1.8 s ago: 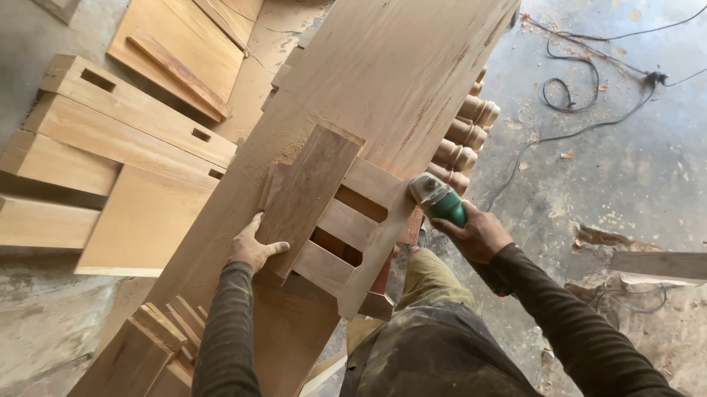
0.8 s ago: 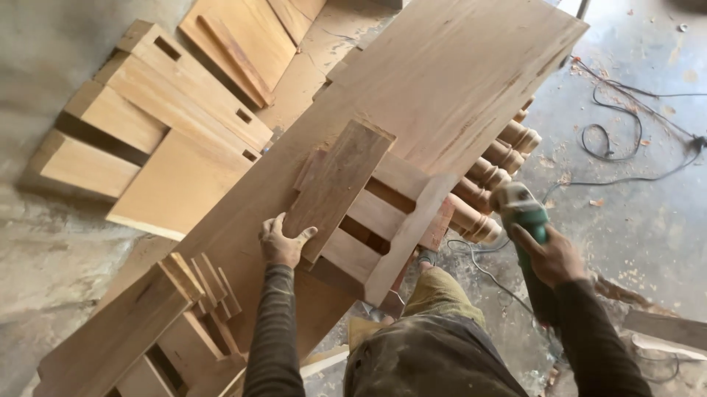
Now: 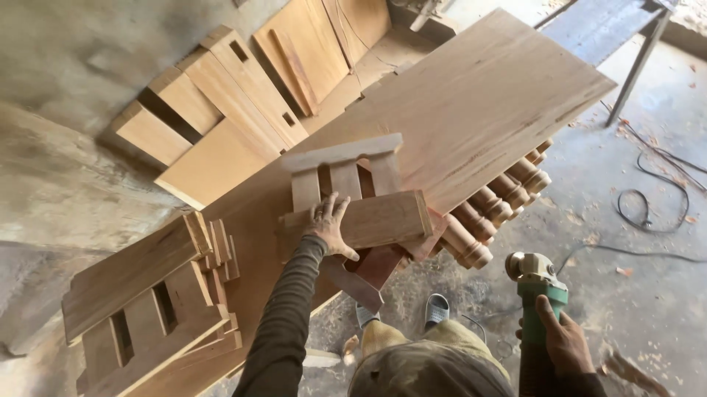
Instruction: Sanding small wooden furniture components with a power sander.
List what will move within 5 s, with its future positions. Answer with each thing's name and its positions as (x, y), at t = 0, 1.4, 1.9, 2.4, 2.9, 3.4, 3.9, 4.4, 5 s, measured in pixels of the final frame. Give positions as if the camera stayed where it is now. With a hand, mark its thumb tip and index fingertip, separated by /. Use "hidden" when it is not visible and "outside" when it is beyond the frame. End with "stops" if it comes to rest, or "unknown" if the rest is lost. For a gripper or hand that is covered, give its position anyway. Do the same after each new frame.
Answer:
green handheld power sander: (541, 296) (397, 346) (422, 324) (462, 280) (490, 255) (452, 301) (408, 340) (433, 319) (490, 261)
small slatted wooden panel: (349, 192) (374, 241) (376, 245) stops
left hand: (354, 258)/(348, 194) (344, 260)/(312, 210) (341, 259)/(319, 214) (343, 262)/(324, 217) stops
right hand: (543, 299)/(528, 310) (392, 366)/(402, 346) (415, 344)/(429, 326) (453, 294)/(468, 289) (479, 264)/(490, 266) (446, 317)/(457, 308) (405, 360)/(416, 335) (429, 341)/(440, 321) (480, 273)/(492, 271)

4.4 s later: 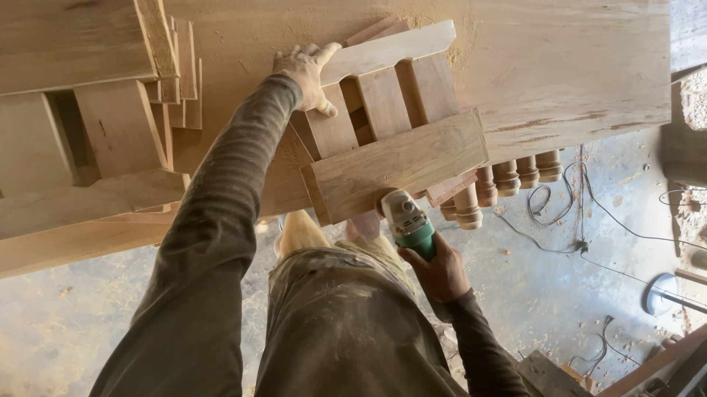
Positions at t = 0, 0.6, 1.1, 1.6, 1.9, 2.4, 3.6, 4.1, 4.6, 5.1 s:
green handheld power sander: (414, 233) (492, 204) (444, 228) (409, 237) (459, 221) (390, 239) (389, 211) (403, 187) (367, 194) (401, 179)
right hand: (403, 252)/(416, 236) (479, 211)/(481, 213) (433, 241)/(443, 236) (399, 258)/(415, 237) (442, 234)/(450, 231) (382, 259)/(399, 231) (380, 229)/(394, 213) (389, 204)/(403, 196) (358, 214)/(376, 195) (390, 197)/(405, 189)

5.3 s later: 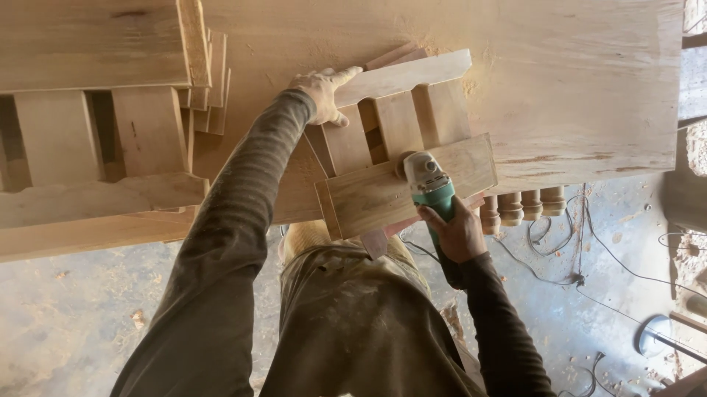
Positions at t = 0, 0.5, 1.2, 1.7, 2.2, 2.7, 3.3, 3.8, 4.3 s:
green handheld power sander: (434, 194) (488, 185) (485, 187) (452, 196) (410, 205) (367, 219) (395, 209) (473, 187) (473, 196)
right hand: (422, 210)/(434, 205) (476, 191)/(481, 193) (474, 189)/(477, 195) (437, 202)/(445, 199) (396, 218)/(411, 217) (354, 237)/(374, 224) (381, 224)/(395, 215) (463, 193)/(468, 195) (462, 202)/(467, 203)

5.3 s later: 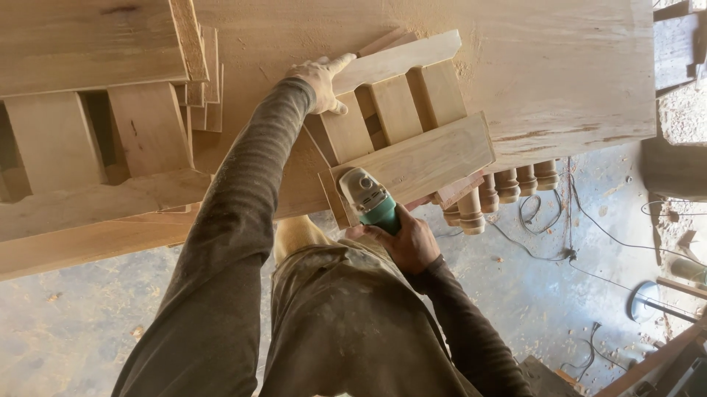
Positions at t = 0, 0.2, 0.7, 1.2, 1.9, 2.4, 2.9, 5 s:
green handheld power sander: (378, 210) (394, 204) (468, 175) (472, 178) (393, 218) (413, 213) (469, 189) (412, 241)
right hand: (368, 227)/(384, 209) (382, 222)/(396, 206) (458, 185)/(463, 184) (462, 186)/(465, 187) (383, 234)/(397, 217) (402, 234)/(415, 211) (461, 202)/(468, 196) (410, 255)/(409, 237)

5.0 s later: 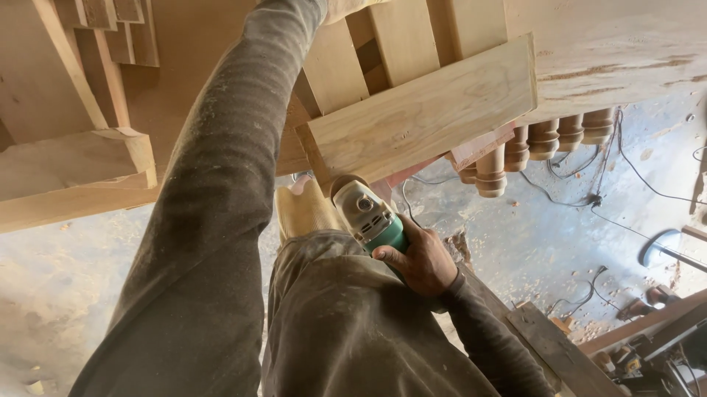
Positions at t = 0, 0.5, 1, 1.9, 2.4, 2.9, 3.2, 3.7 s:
green handheld power sander: (382, 232) (410, 219) (477, 182) (411, 201) (392, 213) (383, 217) (429, 196) (510, 161)
small slatted wooden panel: hidden hidden (377, 69) (394, 53) (391, 50) (388, 46) (387, 44) (369, 53)
right hand: (373, 253)/(384, 222) (401, 232)/(410, 211) (477, 187)/(466, 188) (406, 212)/(409, 198) (383, 231)/(393, 207) (376, 234)/(390, 203) (420, 208)/(423, 194) (513, 159)/(498, 170)

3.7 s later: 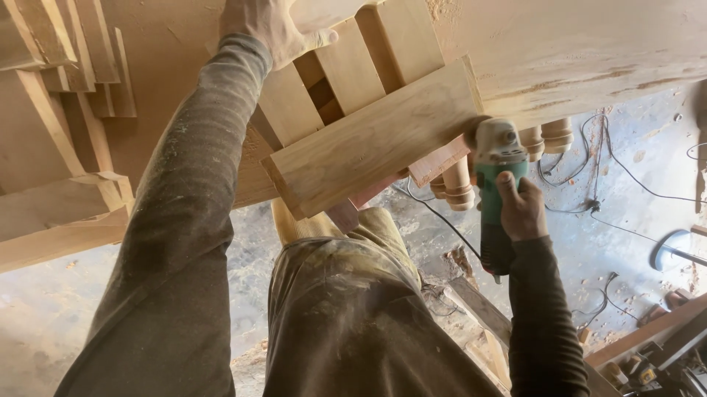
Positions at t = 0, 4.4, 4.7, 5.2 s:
green handheld power sander: (500, 176) (443, 186) (502, 149) (440, 174)
small slatted wooden panel: (356, 86) hidden hidden (376, 87)
right hand: (502, 175)/(490, 185) (436, 197)/(441, 182) (501, 148)/(491, 155) (437, 181)/(437, 177)

